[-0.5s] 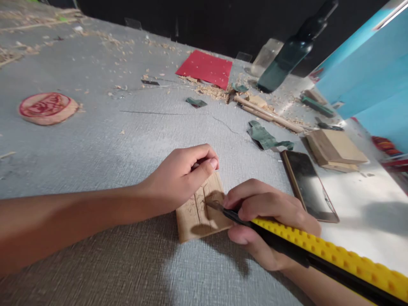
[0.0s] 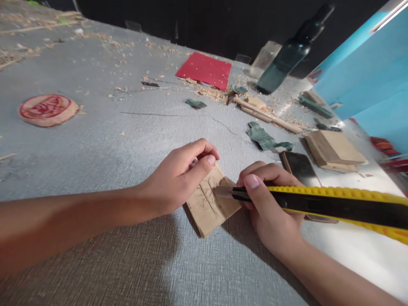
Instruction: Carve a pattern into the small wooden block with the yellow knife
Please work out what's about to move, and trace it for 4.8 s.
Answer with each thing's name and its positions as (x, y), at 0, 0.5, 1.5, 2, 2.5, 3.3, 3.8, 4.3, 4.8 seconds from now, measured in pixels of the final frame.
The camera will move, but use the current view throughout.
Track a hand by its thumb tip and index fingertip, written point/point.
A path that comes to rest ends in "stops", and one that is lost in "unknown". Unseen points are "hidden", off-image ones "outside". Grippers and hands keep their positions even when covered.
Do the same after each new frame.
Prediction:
yellow and black utility knife: (312, 202) (315, 234) (327, 248) (327, 250) (335, 245) (330, 244) (320, 239) (320, 255) (329, 228)
small carved wooden block: (209, 200) (213, 212) (213, 214) (213, 215) (211, 215) (212, 215) (211, 215) (211, 216) (212, 218)
left hand: (215, 158)/(217, 163) (223, 169)/(222, 175) (214, 174)/(214, 178) (214, 176)/(214, 179) (213, 176)/(215, 180) (215, 177)/(215, 181) (215, 169)/(219, 179) (213, 173)/(217, 180) (214, 175)/(219, 182)
right hand: (243, 178)/(249, 194) (241, 208)/(246, 214) (249, 213)/(250, 223) (262, 219)/(256, 225) (270, 220)/(265, 230) (264, 216)/(256, 219) (250, 213)/(246, 216) (242, 217)/(251, 232) (257, 201)/(258, 221)

